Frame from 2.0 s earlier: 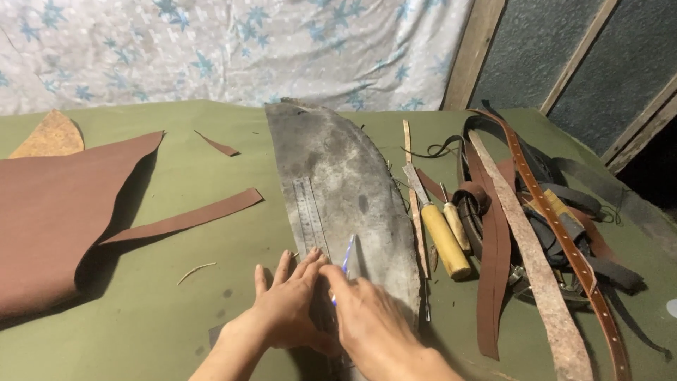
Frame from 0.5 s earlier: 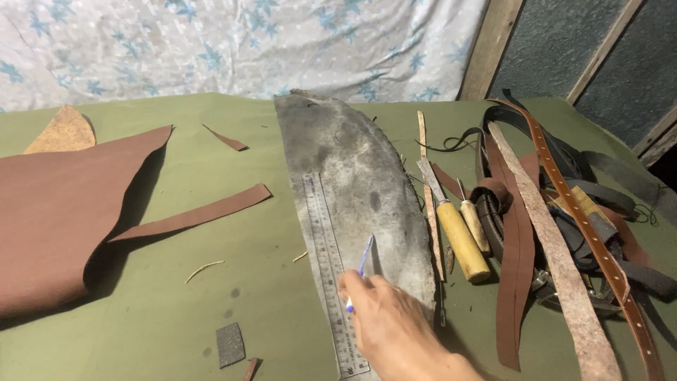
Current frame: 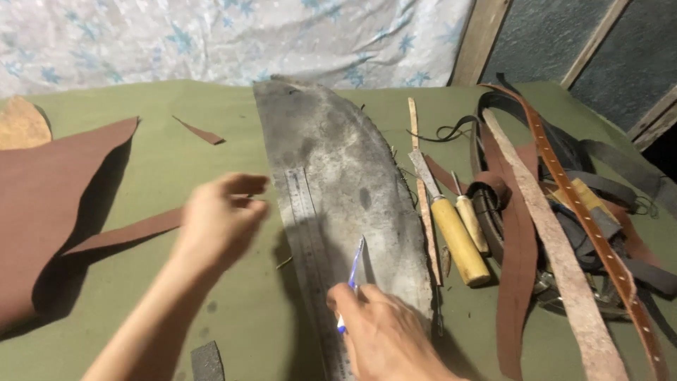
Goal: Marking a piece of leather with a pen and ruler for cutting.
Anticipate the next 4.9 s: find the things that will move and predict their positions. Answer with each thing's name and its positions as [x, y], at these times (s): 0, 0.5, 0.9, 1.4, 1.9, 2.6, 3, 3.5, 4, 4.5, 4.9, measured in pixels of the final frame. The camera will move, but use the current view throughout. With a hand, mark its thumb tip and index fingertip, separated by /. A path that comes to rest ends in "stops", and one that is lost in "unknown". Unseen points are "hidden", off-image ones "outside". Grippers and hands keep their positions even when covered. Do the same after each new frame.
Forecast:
blue and white pen: [352, 284] [354, 291] [352, 292] [354, 289] [366, 279] [365, 280] [367, 281] stops
left hand: [259, 203]/[266, 181] [308, 221]/[292, 182] [304, 224]/[290, 181] [310, 243]/[296, 208] [314, 242]/[286, 217] [310, 242]/[278, 212] [297, 251]/[290, 239] [302, 263]/[296, 246] [309, 264]/[292, 240] [308, 265]/[290, 237] [309, 264]/[292, 235]
right hand: [347, 328]/[338, 309] [323, 348]/[328, 314] [338, 345]/[328, 314] [362, 346]/[333, 307] [368, 332]/[336, 286] [369, 330]/[339, 288] [375, 333]/[338, 290] [354, 329]/[337, 293] [337, 369]/[340, 293] stops

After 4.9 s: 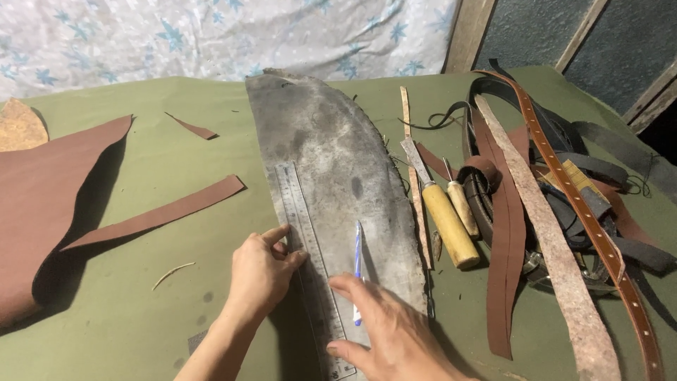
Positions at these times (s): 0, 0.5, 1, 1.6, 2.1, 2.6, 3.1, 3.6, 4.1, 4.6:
blue and white pen: [358, 273] [357, 274] [356, 276] [356, 277] [356, 278] [353, 244] [295, 166] [286, 158] [285, 152] [278, 150]
left hand: [303, 254]/[286, 227] [302, 254]/[287, 228] [303, 252]/[287, 226] [301, 254]/[294, 220] [307, 269]/[296, 219] [319, 276]/[295, 217] [318, 277]/[298, 220] [326, 284]/[302, 223] [325, 289]/[301, 231] [326, 289]/[303, 213]
right hand: [330, 353]/[330, 284] [330, 353]/[331, 285] [332, 353]/[329, 288] [331, 354]/[330, 293] [332, 355]/[329, 291] [336, 260]/[328, 258] [299, 164]/[295, 165] [285, 153]/[284, 158] [284, 146]/[285, 150] [269, 144]/[278, 153]

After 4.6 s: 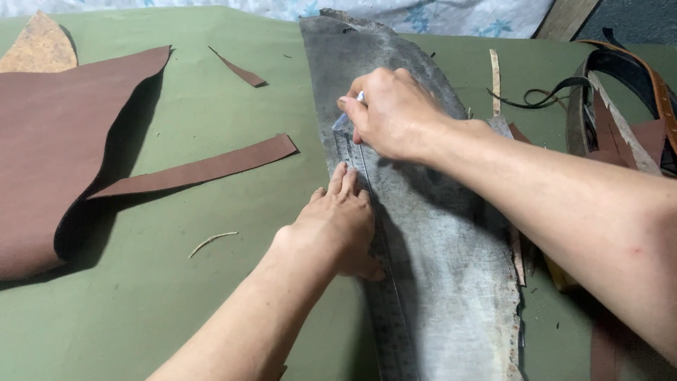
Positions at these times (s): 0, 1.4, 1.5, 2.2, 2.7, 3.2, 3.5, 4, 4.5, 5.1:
blue and white pen: [348, 112] [344, 111] [342, 110] [345, 116] [344, 121] [346, 125] [345, 130] [347, 131] [349, 123] [347, 125]
right hand: [341, 102]/[346, 116] [337, 94]/[352, 124] [336, 94]/[350, 124] [337, 101]/[353, 136] [339, 105]/[356, 140] [338, 111]/[350, 128] [342, 113]/[351, 131] [344, 114]/[353, 128] [343, 109]/[356, 140] [339, 109]/[355, 146]

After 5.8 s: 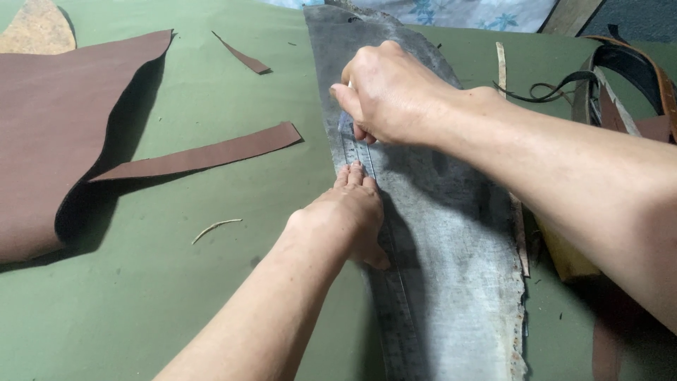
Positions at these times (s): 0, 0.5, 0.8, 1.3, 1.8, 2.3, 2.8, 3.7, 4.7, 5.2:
blue and white pen: [345, 107] [350, 121] [348, 111] [355, 127] [357, 122] [362, 147] [408, 147] [393, 188] [392, 192] [393, 196]
left hand: [382, 272]/[366, 174] [382, 272]/[366, 172] [381, 271]/[367, 174] [382, 270]/[365, 174] [383, 271]/[365, 170] [379, 284]/[355, 183] [377, 279]/[355, 183] [384, 266]/[362, 173] [379, 264]/[363, 176] [378, 256]/[358, 204]
right hand: [338, 90]/[361, 132] [343, 103]/[369, 147] [342, 95]/[363, 136] [347, 108]/[372, 154] [349, 105]/[371, 145] [361, 125]/[372, 160] [402, 185]/[371, 165] [409, 234]/[378, 178] [421, 259]/[382, 189] [402, 243]/[377, 195]

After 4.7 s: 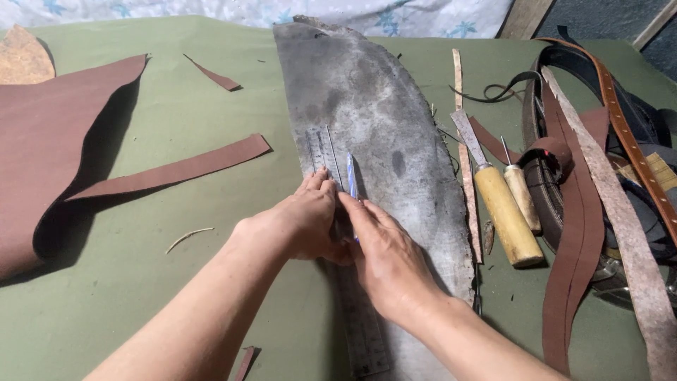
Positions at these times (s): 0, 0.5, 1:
left hand: [349, 264]/[332, 182] [347, 257]/[326, 208] [341, 258]/[336, 213]
right hand: [384, 256]/[344, 193] [364, 242]/[340, 199] [351, 241]/[337, 198]

